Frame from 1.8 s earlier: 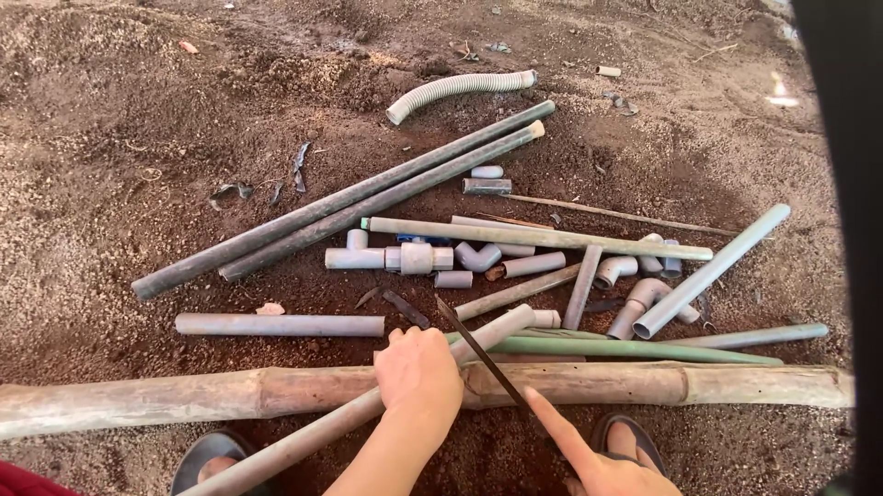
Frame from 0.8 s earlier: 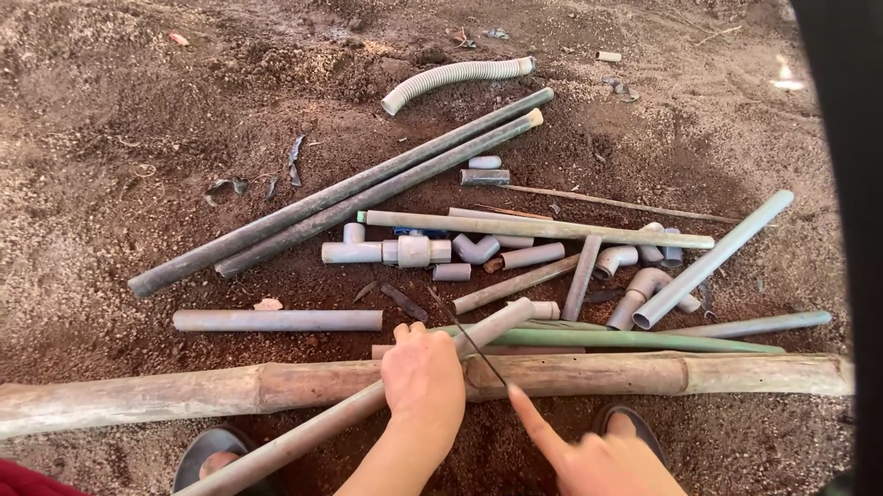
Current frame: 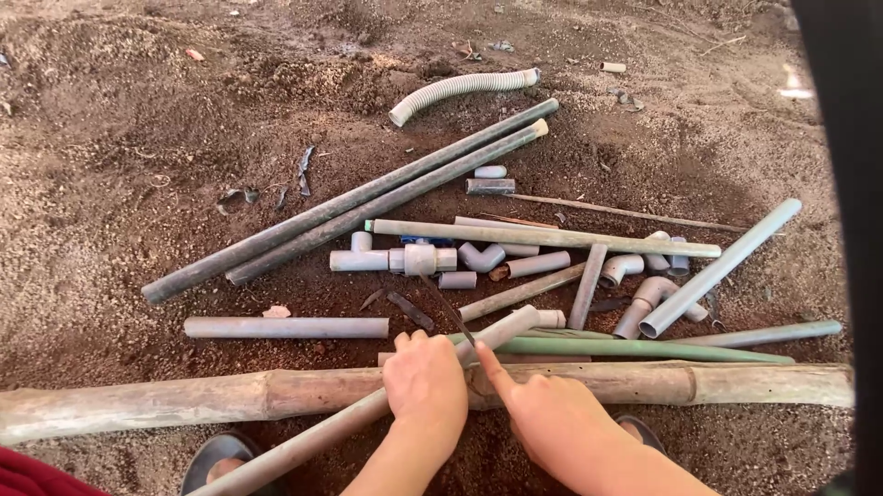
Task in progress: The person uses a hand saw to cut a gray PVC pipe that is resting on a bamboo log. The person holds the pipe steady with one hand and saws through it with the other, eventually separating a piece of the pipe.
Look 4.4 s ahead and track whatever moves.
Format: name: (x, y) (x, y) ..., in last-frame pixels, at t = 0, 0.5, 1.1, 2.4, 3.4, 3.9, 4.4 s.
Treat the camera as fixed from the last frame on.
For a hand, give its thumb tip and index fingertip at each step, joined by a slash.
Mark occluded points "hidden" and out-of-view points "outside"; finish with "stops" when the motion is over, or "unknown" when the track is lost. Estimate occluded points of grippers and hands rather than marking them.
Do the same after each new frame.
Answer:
thin-bladed hand saw: (475, 344) (473, 341) (478, 349) (499, 377) (478, 344) stops
right hand: (525, 415)/(488, 341) (523, 409)/(486, 339) (530, 426)/(490, 346) (564, 462)/(515, 379) (530, 414)/(484, 344) stops

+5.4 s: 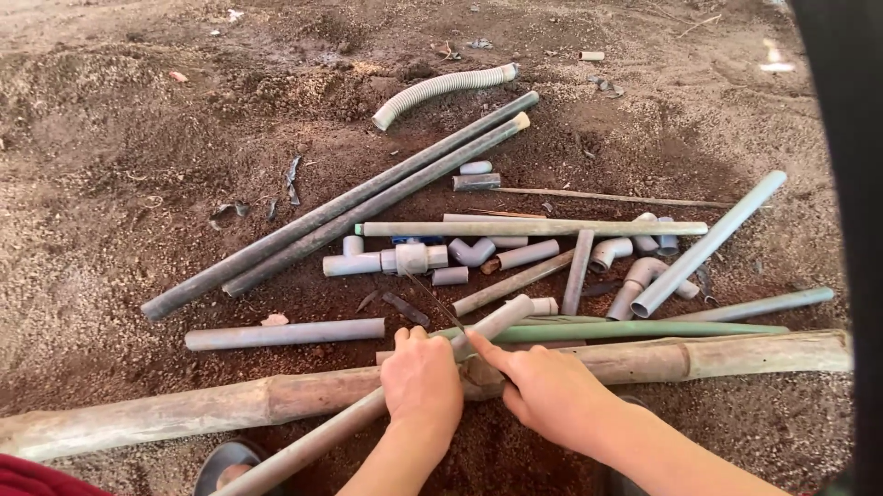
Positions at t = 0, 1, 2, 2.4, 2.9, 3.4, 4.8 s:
thin-bladed hand saw: (466, 333) (479, 347) (484, 357) (514, 383) (506, 377) (490, 360) (502, 379)
right hand: (518, 390)/(473, 332) (527, 411)/(481, 342) (545, 428)/(493, 359) (580, 469)/(528, 397) (574, 457)/(523, 384) (547, 434)/(503, 359) (572, 461)/(516, 389)

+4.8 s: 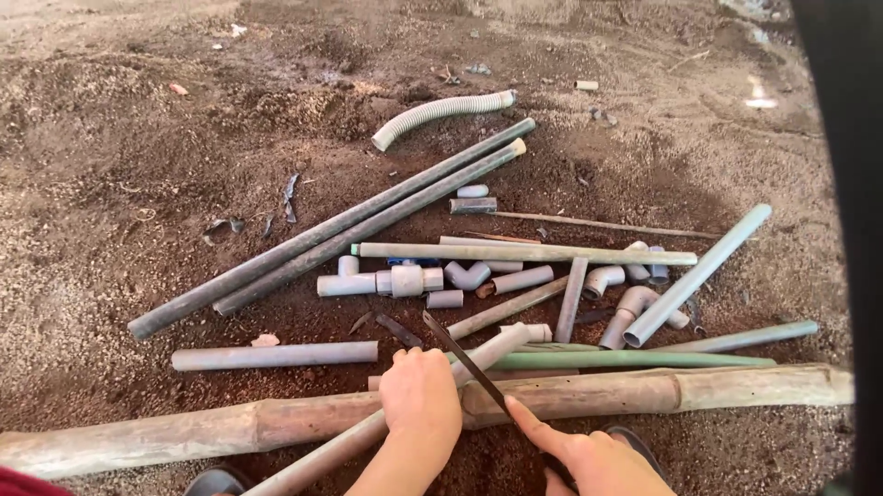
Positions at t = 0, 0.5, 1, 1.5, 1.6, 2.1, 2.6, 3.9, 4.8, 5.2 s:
long gray PVC pipe: (373, 426) (389, 414) (396, 410) (404, 399) (404, 399) (388, 418) (377, 423) (373, 426) stops
thin-bladed hand saw: (498, 397) (492, 396) (482, 398) (480, 382) (487, 394) (527, 400) (517, 399) (534, 417) (515, 415) (470, 365)
left hand: (434, 385)/(433, 383) (441, 372)/(437, 375) (441, 367)/(440, 372) (435, 364)/(434, 371) (436, 364)/(435, 370) (454, 395)/(436, 381) (438, 380)/(438, 397) (448, 384)/(430, 379) (429, 391)/(425, 381) (430, 386)/(423, 379)
right hand: (566, 482)/(511, 407) (544, 470)/(501, 403) (544, 457)/(486, 401) (537, 471)/(495, 392) (524, 480)/(503, 391) (547, 447)/(547, 408) (544, 447)/(546, 412) (584, 483)/(596, 470) (550, 474)/(567, 463) (509, 415)/(509, 399)

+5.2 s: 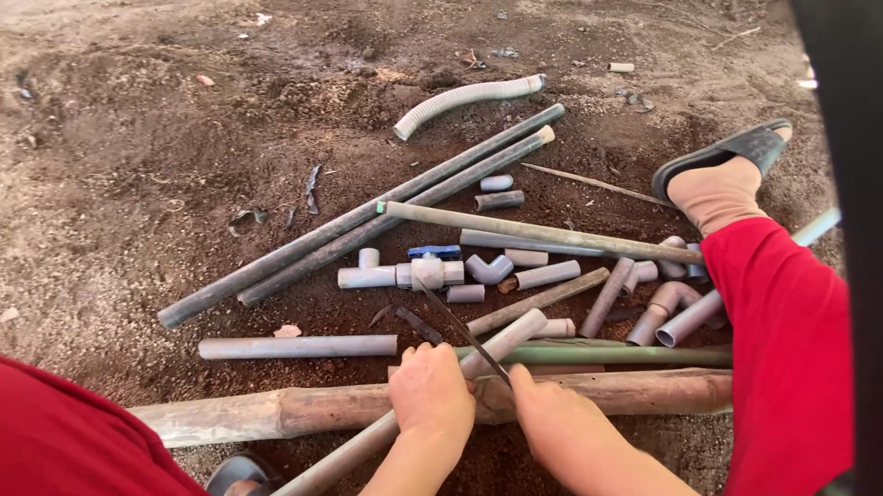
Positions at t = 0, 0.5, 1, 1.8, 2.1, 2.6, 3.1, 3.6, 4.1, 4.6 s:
long gray PVC pipe: (390, 424) (394, 423) (399, 423) (378, 426) (374, 427) (346, 432) (342, 435) (358, 419) (370, 415) (375, 419)
thin-bladed hand saw: (493, 364) (490, 357) (494, 361) (505, 377) (515, 389) (511, 384) (516, 390) (514, 403) (521, 383) (508, 378)
left hand: (453, 383)/(445, 376) (452, 380)/(449, 373) (452, 376)/(453, 376) (449, 380)/(443, 376) (449, 384)/(442, 369) (450, 384)/(449, 366) (447, 381)/(443, 363) (443, 381)/(437, 364) (472, 407)/(443, 354) (455, 396)/(439, 359)
right hand: (533, 416)/(533, 399) (532, 408)/(526, 391) (529, 412)/(529, 397) (550, 432)/(545, 414) (560, 446)/(560, 434) (557, 443)/(559, 430) (554, 445)/(565, 439) (555, 469)/(556, 451) (546, 433)/(557, 429) (543, 433)/(542, 420)

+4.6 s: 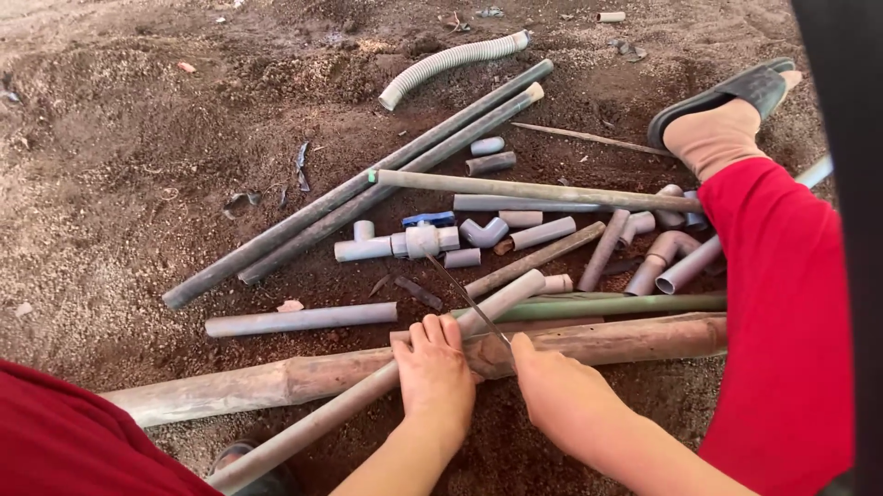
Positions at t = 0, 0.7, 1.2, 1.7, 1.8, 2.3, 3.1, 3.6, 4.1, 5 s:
thin-bladed hand saw: (499, 333) (524, 357) (533, 365) (506, 337) (525, 358) (513, 345) (500, 331) (506, 338) (509, 344) (508, 345)
right hand: (536, 383)/(535, 371) (569, 417)/(576, 410) (575, 427)/(588, 427) (539, 384)/(544, 379) (557, 409)/(574, 406) (540, 392)/(549, 388) (539, 380)/(537, 372) (532, 382)/(541, 380) (534, 393)/(548, 387) (535, 395)/(540, 382)

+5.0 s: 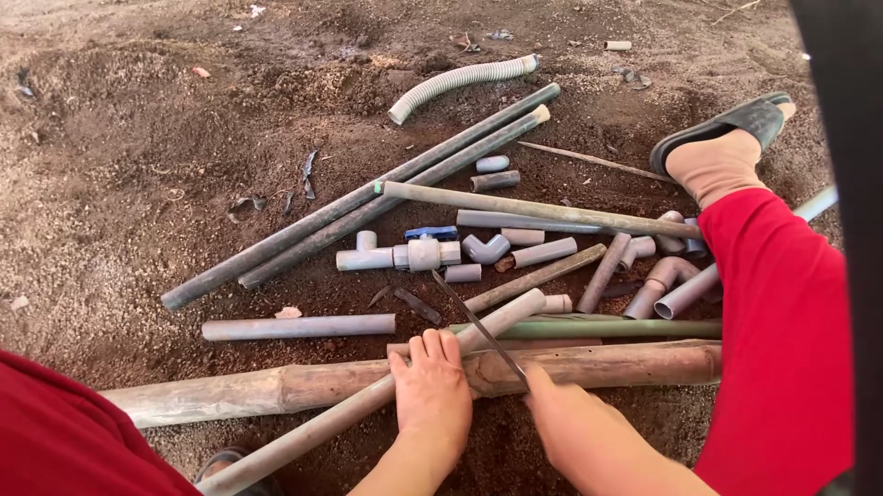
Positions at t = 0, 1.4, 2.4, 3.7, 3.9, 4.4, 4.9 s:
thin-bladed hand saw: (509, 360) (511, 358) (527, 375) (515, 365) (493, 339) (485, 331) (500, 347)
right hand: (535, 411)/(541, 398) (537, 405)/(546, 399) (567, 438)/(576, 431) (550, 424)/(555, 413) (529, 388)/(529, 380) (519, 379)/(519, 371) (529, 390)/(536, 387)

